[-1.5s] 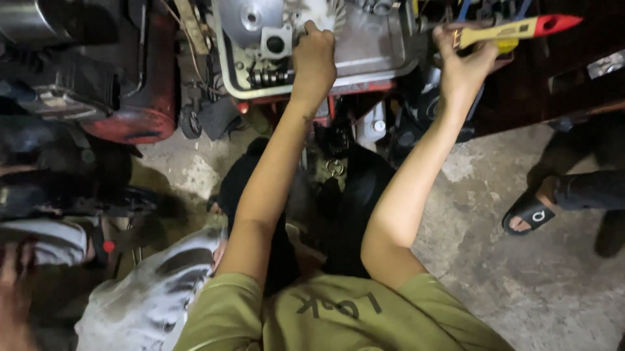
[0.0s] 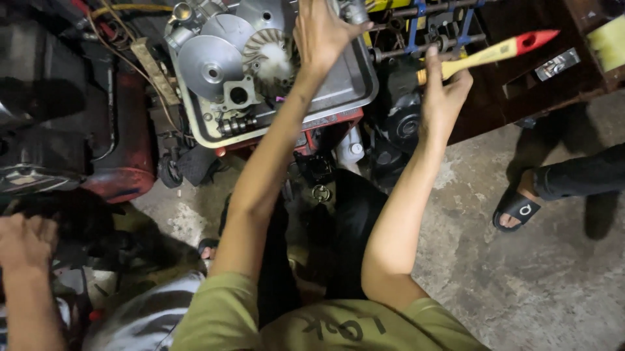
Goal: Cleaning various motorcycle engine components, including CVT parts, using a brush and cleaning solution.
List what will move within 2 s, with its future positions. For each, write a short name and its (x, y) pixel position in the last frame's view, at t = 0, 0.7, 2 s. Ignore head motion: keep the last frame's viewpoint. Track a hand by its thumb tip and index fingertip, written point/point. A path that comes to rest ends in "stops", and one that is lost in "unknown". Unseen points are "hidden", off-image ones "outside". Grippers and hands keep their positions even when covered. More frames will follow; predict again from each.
paintbrush with red-tipped wooden handle: (485, 57) (285, 150) (405, 53)
silver metal carburetor: (347, 12) (255, 67) (317, 77)
left hand: (372, 24)/outside (250, 58)/(230, 60) (272, 117)/(250, 56)
right hand: (431, 50)/(433, 59) (280, 106)/(284, 97) (363, 68)/(372, 63)

